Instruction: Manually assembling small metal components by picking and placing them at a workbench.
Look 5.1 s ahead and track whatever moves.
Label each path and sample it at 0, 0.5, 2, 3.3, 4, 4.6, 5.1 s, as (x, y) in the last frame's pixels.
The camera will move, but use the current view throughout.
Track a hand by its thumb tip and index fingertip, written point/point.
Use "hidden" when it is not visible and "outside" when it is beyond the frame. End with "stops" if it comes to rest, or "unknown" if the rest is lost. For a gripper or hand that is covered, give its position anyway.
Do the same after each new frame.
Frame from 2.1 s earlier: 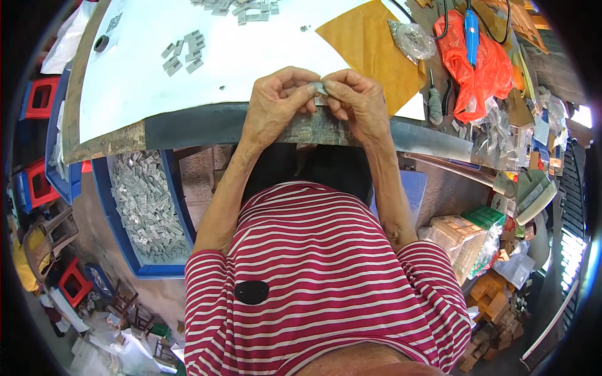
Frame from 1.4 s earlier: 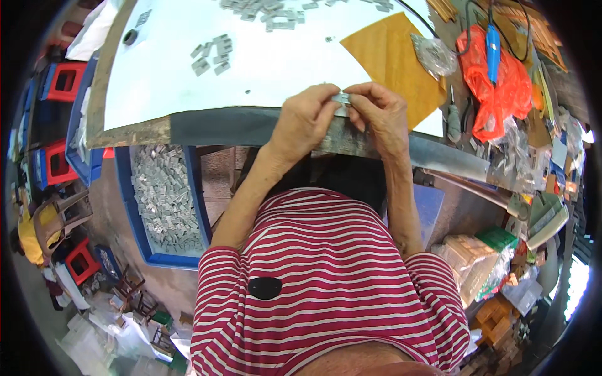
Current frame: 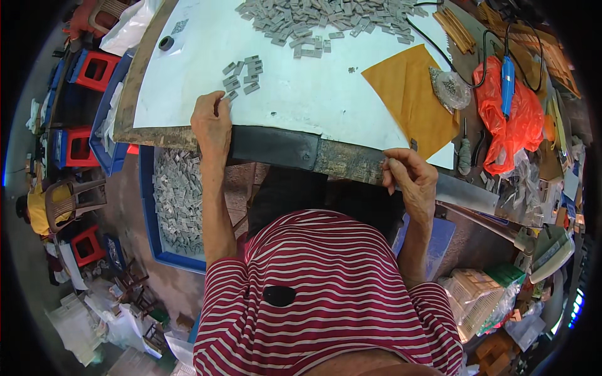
small gray metal hinge: (297, 52) hidden (346, 101) (359, 131) (370, 141) stops
left hand: (226, 99)/(224, 93) (301, 52)/(286, 48) (343, 102)/(339, 96) (353, 130)/(356, 120) (363, 139)/(364, 133) (363, 141)/(366, 132) (365, 143)/(368, 136)
right hand: (392, 161)/(386, 153) (411, 165)/(407, 158) (417, 145)/(420, 143) (383, 131)/(380, 130) (381, 138)/(378, 134) (375, 142)/(373, 137) (374, 144)/(372, 138)

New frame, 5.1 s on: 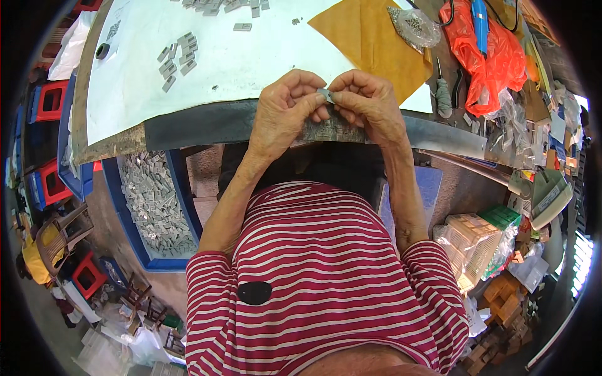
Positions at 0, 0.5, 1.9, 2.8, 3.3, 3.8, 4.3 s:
left hand: (323, 96)/(325, 87) (324, 98)/(326, 88) (324, 95)/(324, 89) (325, 97)/(328, 91) (328, 104)/(328, 91) (332, 108)/(329, 101) (330, 109)/(327, 103)
right hand: (335, 95)/(331, 90) (338, 98)/(337, 95) (338, 98)/(337, 100) (339, 103)/(336, 102) (341, 95)/(338, 96) (339, 100)/(337, 99) (337, 104)/(335, 102)

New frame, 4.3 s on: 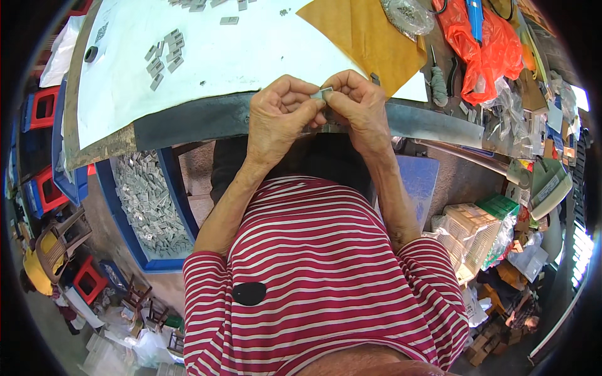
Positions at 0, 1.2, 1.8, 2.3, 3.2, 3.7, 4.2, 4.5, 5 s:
small gray metal hinge: (322, 94) (318, 101) (318, 108) (317, 109) (316, 107) (319, 105) (319, 98) (314, 93) (314, 93)
left hand: (321, 100)/(318, 94) (310, 100)/(315, 93) (309, 102)/(316, 97) (309, 101)/(313, 98) (307, 100)/(313, 97) (309, 101)/(315, 95) (310, 96)/(314, 91) stops
right hand: (328, 95)/(326, 92) (329, 98)/(329, 101) (326, 97)/(325, 106) (320, 98)/(325, 108) (320, 97)/(322, 107) (324, 98)/(322, 107) (325, 97)/(320, 101) (327, 106)/(319, 88) (326, 103)/(319, 89)

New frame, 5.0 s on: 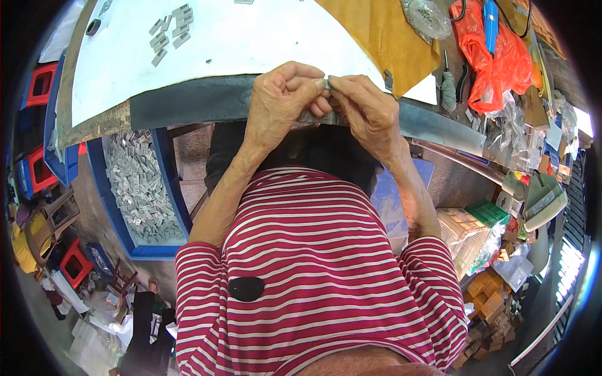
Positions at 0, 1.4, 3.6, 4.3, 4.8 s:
right hand: (338, 95)/(334, 79) (355, 74)/(346, 80) (333, 81)/(331, 72) (328, 81)/(326, 84) (336, 77)/(325, 75)

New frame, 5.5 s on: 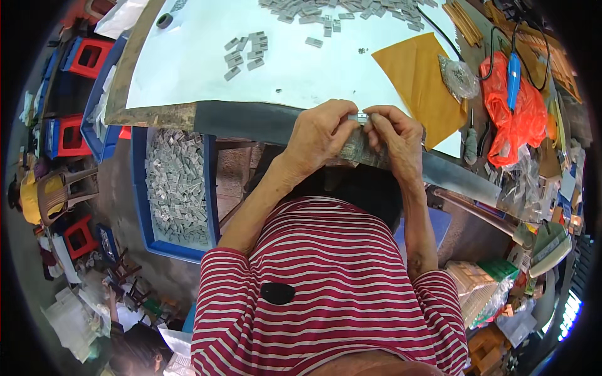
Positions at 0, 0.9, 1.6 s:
small gray metal hinge: (359, 118) (257, 79) (257, 63)
left hand: (352, 123)/(352, 112) (255, 82)/(251, 77) (253, 71)/(252, 69)
right hand: (375, 117)/(366, 113) (387, 134)/(381, 129) unknown

